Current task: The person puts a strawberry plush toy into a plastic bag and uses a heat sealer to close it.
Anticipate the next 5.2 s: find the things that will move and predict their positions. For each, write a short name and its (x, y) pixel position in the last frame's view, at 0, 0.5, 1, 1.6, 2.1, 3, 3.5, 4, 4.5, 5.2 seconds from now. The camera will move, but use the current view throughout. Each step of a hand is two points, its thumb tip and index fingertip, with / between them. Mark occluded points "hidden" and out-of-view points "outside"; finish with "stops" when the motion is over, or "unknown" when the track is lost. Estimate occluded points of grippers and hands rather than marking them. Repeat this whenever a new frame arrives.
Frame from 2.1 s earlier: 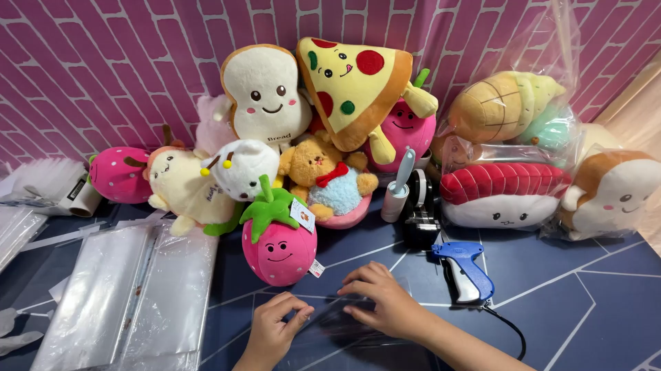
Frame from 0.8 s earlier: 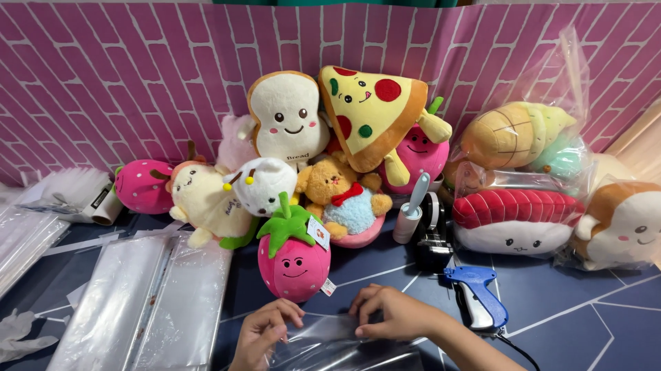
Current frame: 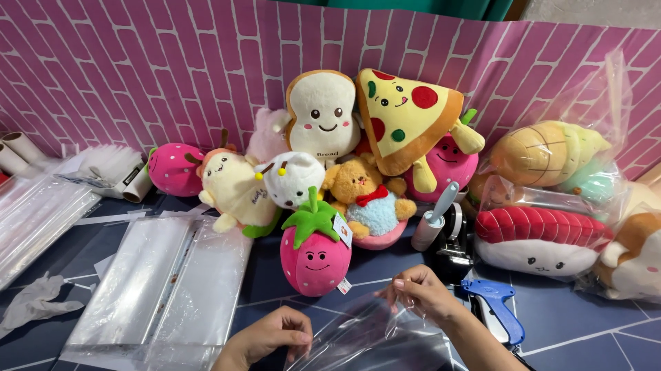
pink strawberry plush with tag: (315, 254) (315, 254) (315, 254) (322, 260) (367, 297) (376, 326) (374, 310) (361, 299) (377, 324) (377, 339)
clear plastic bag: (372, 340) (340, 336) (342, 340) (346, 339) (377, 362) outside (378, 365) (368, 352) (380, 357) (378, 355)
left hand: (314, 338)/(305, 348) (292, 304)/(290, 308) (294, 298)/(296, 299) (299, 297)/(299, 299) (320, 332)/(320, 334) (331, 357)/(325, 351) (324, 342)/(322, 330) (317, 308)/(310, 315) (334, 320)/(327, 326) (321, 310)/(308, 322)
right hand: (393, 282)/(408, 305) (374, 287)/(376, 294) (365, 282)/(373, 288) (359, 268)/(365, 275) (410, 301)/(412, 315) (419, 326)/(427, 344) (418, 324)/(427, 338) (404, 297)/(415, 313) (415, 298)/(415, 313) (407, 300)/(408, 316)

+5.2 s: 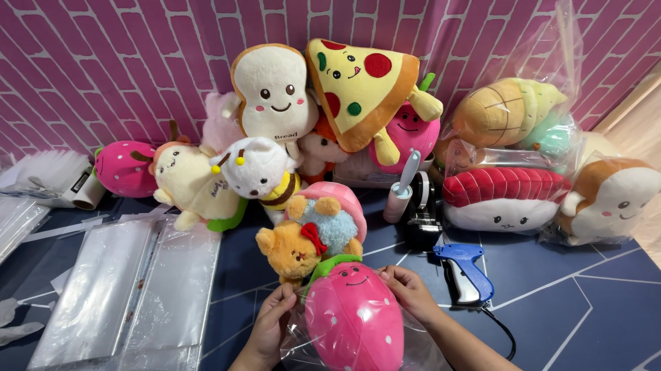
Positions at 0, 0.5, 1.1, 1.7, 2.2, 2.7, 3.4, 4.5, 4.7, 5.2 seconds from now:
pink strawberry plush with tag: (353, 315) (358, 317) (359, 329) (342, 333) (342, 333) (342, 333) (342, 333) (336, 340) (344, 335) (356, 294)
clear plastic bag: (356, 330) (358, 324) (355, 327) (342, 323) (342, 323) (342, 323) (342, 323) (332, 331) (342, 327) (356, 289)
orange teddy bear plush with red bow: (313, 235) (313, 235) (313, 235) (313, 235) (322, 218) (328, 189) stops
left hand: (296, 294)/(284, 308) (295, 294)/(287, 307) (298, 301)/(287, 313) (278, 285)/(267, 266) (288, 237)/(278, 220) (326, 205)/(322, 185) (323, 212)/(318, 205) outside/(306, 362) (317, 354)/(312, 309) (334, 293)/(327, 259)
right hand: (381, 274)/(384, 289) (389, 266)/(388, 280) (383, 264)/(381, 281) (377, 233)/(377, 221) (367, 216)/(369, 220) (354, 220)/(353, 224) (360, 210)/(355, 217) (375, 323)/(359, 322) (375, 324)/(356, 303) (393, 270)/(379, 255)

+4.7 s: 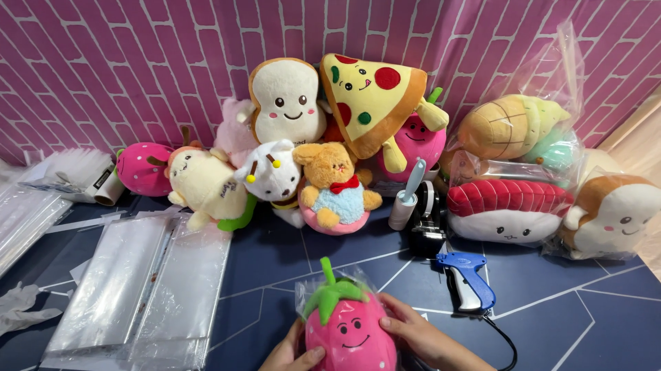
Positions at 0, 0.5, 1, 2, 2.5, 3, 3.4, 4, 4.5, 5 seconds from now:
pink strawberry plush with tag: (349, 330) (362, 291) (365, 268) (358, 267) (366, 271) (368, 289) (369, 309) (346, 301) (373, 292) (377, 289)
clear plastic bag: (347, 324) (362, 286) (362, 269) (360, 256) (368, 257) (372, 268) (370, 274) (351, 273) (367, 265) (373, 265)
left hand: (322, 347)/(319, 306) (341, 289)/(336, 257) (327, 255)/(335, 219) (307, 235)/(329, 215) (307, 232)/(335, 214) (315, 241)/(347, 231) (299, 206)/(334, 199) (285, 217)/(312, 201) (279, 227)/(309, 216) (326, 253)/(331, 238)
right hand: (380, 320)/(361, 302) (398, 270)/(385, 256) (405, 247)/(400, 226) (425, 228)/(413, 224) (435, 221)/(426, 235) (440, 240)/(438, 245) (451, 220)/(438, 214) (408, 262)/(400, 260) (443, 242)/(435, 244) (450, 244)/(442, 245)

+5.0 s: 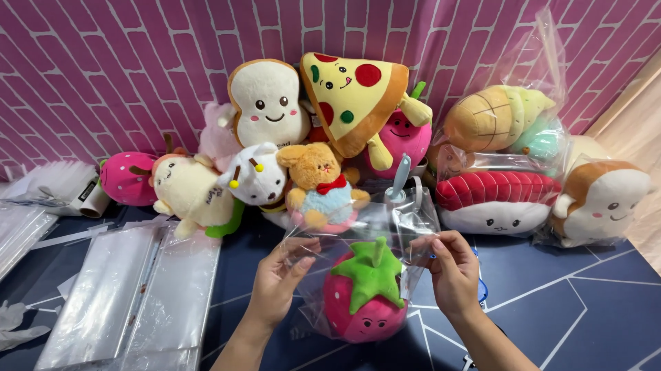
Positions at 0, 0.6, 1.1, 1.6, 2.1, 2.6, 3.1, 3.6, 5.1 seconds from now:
pink strawberry plush with tag: (365, 293) (362, 289) (361, 278) (360, 275) (360, 265) (360, 258) (363, 248) (360, 252) (354, 258)
clear plastic bag: (359, 268) (358, 266) (360, 258) (361, 259) (358, 248) (356, 236) (362, 233) (358, 235) (355, 242)
left hand: (311, 258)/(316, 242) (279, 241)/(305, 241) (278, 242)/(310, 238) (282, 230)/(291, 225) (273, 213)/(285, 214) (272, 198)/(274, 189) (275, 201)/(264, 192) (270, 199)/(264, 193) (272, 208)/(260, 182)
right hand: (437, 242)/(430, 244) (436, 247)/(433, 250) (441, 252)/(437, 253) (443, 234)/(443, 234) (447, 210)/(442, 212) (443, 192)/(439, 194) (457, 196)/(455, 195) (451, 199)/(457, 195) (454, 209)/(441, 200)

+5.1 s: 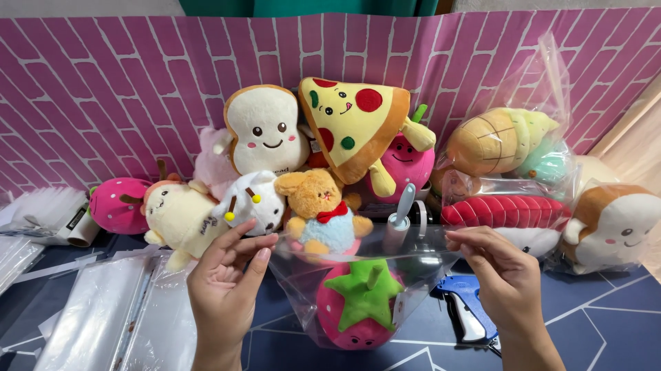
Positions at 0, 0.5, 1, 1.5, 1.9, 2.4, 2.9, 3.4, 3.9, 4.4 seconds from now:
pink strawberry plush with tag: (358, 305) (356, 307) (354, 310) (349, 313) (360, 320) (357, 315) (358, 314) (356, 318) (355, 324) (353, 324)
clear plastic bag: (358, 286) (356, 291) (354, 296) (349, 301) (358, 305) (355, 301) (356, 300) (354, 304) (353, 312) (351, 313)
left hand: (268, 252)/(255, 222) (266, 263)/(248, 224) (255, 268)/(256, 242) (253, 273)/(257, 242) (262, 277)/(247, 246) (257, 274)/(246, 249) (258, 272)/(250, 265) (251, 283)/(259, 273) (270, 303)/(264, 263) (255, 300)/(270, 277)
right hand: (464, 247)/(450, 237) (460, 253)/(448, 235) (444, 260)/(442, 242) (445, 258)/(443, 254) (457, 254)/(446, 241) (464, 255)/(464, 256) (463, 256)/(451, 258) (460, 254)/(443, 254) (444, 286)/(439, 266) (445, 274)/(437, 264)

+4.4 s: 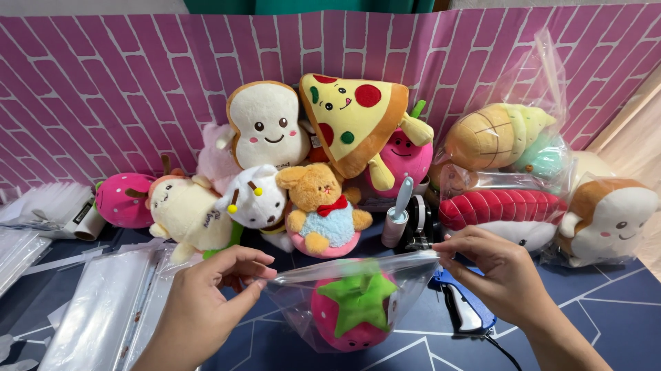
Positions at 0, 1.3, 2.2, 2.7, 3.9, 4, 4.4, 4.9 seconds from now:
pink strawberry plush with tag: (353, 307) (354, 308) (360, 310) (360, 304) (364, 324) (363, 325) (362, 323) (367, 314)
clear plastic bag: (351, 297) (351, 297) (356, 300) (357, 297) (355, 316) (355, 317) (356, 315) (360, 309)
left hand: (259, 285)/(273, 263) (255, 272)/(268, 240) (270, 284)/(281, 247) (275, 272)/(281, 238) (267, 288)/(283, 250) (281, 301)/(282, 250) (274, 297)/(290, 261) (281, 286)/(292, 268)
right hand: (442, 261)/(434, 251) (451, 249)/(436, 258) (435, 264)/(422, 256) (440, 261)/(430, 258) (436, 272)/(419, 272) (435, 285)/(420, 273) (433, 279)/(420, 274) (437, 271)/(435, 274)

